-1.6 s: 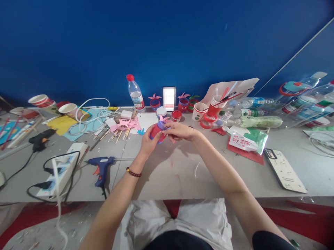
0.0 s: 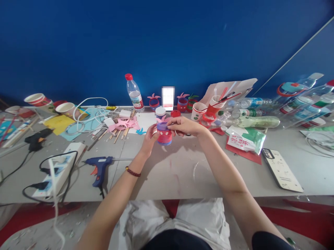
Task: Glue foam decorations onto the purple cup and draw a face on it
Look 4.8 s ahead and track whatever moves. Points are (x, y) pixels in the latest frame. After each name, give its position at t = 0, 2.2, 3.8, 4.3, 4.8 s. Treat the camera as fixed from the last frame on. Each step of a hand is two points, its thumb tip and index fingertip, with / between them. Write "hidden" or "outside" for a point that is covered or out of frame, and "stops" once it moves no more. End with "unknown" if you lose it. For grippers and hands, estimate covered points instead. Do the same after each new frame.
white marker with purple band: hidden hidden hidden (280, 89) (189, 110)
white marker cap with purple tip: hidden hidden hidden (259, 91) (175, 123)
left hand: (159, 131)/(158, 125) (144, 131)/(142, 129) (145, 132)/(144, 131) (145, 132)/(144, 131) (157, 132)/(158, 128)
right hand: (167, 128)/(166, 129) (238, 97)/(235, 94) unknown

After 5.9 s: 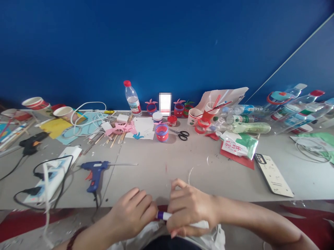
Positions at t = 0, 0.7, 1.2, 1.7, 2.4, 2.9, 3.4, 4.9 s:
purple and red decorated cup: (162, 133) (162, 133) (161, 132) (161, 132) (163, 136) (164, 138) stops
white marker with purple band: (182, 220) (235, 189) (179, 136) (170, 137) (177, 135) (185, 145) stops
white marker cap with purple tip: hidden hidden (149, 127) (150, 130) (150, 133) (152, 134) stops
right hand: (171, 243)/(170, 231) (218, 192)/(213, 194) (175, 136)/(170, 132) (165, 135)/(161, 131) (173, 133)/(168, 126) (176, 141)/(176, 137) (177, 143)/(178, 142) (175, 145)/(175, 143)

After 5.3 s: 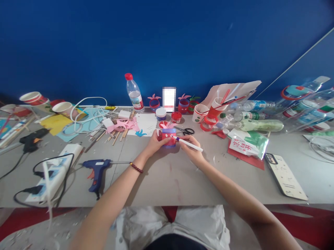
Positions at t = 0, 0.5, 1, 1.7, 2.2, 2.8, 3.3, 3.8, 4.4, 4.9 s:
white marker with purple band: (188, 144) (190, 144) (191, 144) (193, 143) (192, 145) (191, 144) (196, 142) (190, 145) stops
left hand: (170, 138)/(163, 134) (170, 137)/(164, 134) (170, 138)/(164, 134) (173, 142)/(162, 137) (174, 144)/(163, 137) (174, 143)/(164, 137) (173, 142)/(163, 137) (172, 138)/(169, 131) stops
right hand: (180, 142)/(180, 140) (182, 141)/(182, 139) (183, 140)/(183, 137) (183, 141)/(185, 140) (181, 144)/(183, 143) (180, 144)/(182, 143) (185, 140)/(186, 138) (184, 143)/(182, 138) stops

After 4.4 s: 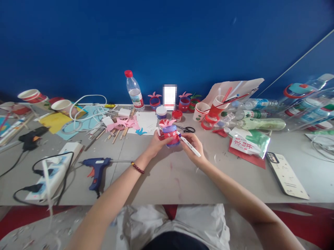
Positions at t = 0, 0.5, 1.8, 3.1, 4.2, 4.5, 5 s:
white marker with purple band: (189, 144) (189, 144) (189, 145) (189, 146) (198, 143) (200, 139) (198, 136)
white marker cap with purple tip: (159, 132) (157, 132) (158, 133) (158, 133) (161, 131) (161, 131) (170, 138)
right hand: (181, 142)/(181, 137) (182, 142)/(181, 137) (181, 141)/(181, 138) (181, 142)/(181, 139) (190, 139)/(190, 135) (195, 134)/(193, 136) (196, 130)/(192, 136)

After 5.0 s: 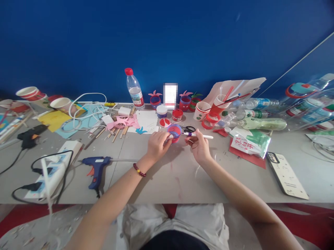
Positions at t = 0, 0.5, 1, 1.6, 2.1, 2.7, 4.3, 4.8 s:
white marker with purple band: (199, 135) (194, 138) (195, 142) (198, 146) (197, 148) (192, 151) (234, 97) hidden
white marker cap with purple tip: (170, 137) (172, 139) (178, 144) (180, 150) (181, 153) (174, 151) hidden hidden
left hand: (171, 137)/(170, 140) (174, 139)/(172, 142) (178, 145)/(177, 144) (182, 153)/(180, 153) (182, 155)/(178, 158) (181, 154)/(173, 153) (160, 131)/(159, 141) (161, 132)/(161, 141)
right hand: (197, 129)/(193, 135) (190, 133)/(189, 140) (188, 137)/(186, 147) (191, 140)/(190, 154) (188, 142)/(190, 156) (185, 146)/(184, 159) (239, 93)/(240, 93) (288, 68)/(279, 68)

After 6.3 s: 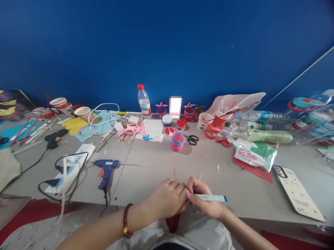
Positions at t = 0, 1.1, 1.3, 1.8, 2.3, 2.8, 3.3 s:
purple and red decorated cup: (177, 142) (177, 142) (177, 142) (177, 142) (176, 142) (176, 142) (180, 148)
white marker with blue end: (208, 198) (283, 205) (255, 194) (203, 156) (200, 159) stops
blue marker cap: hidden (133, 178) (146, 162) (165, 145) hidden hidden hidden
left hand: (185, 199)/(183, 193) (135, 176)/(137, 178) (144, 163)/(144, 166) (168, 149)/(167, 146) (181, 153)/(173, 133) (181, 148)/(176, 136) (186, 156)/(182, 142)
right hand: (190, 191)/(193, 190) (262, 185)/(256, 181) (241, 175)/(242, 172) (193, 149)/(192, 147) (191, 151)/(191, 149) (193, 153)/(195, 149) (193, 154)/(193, 151)

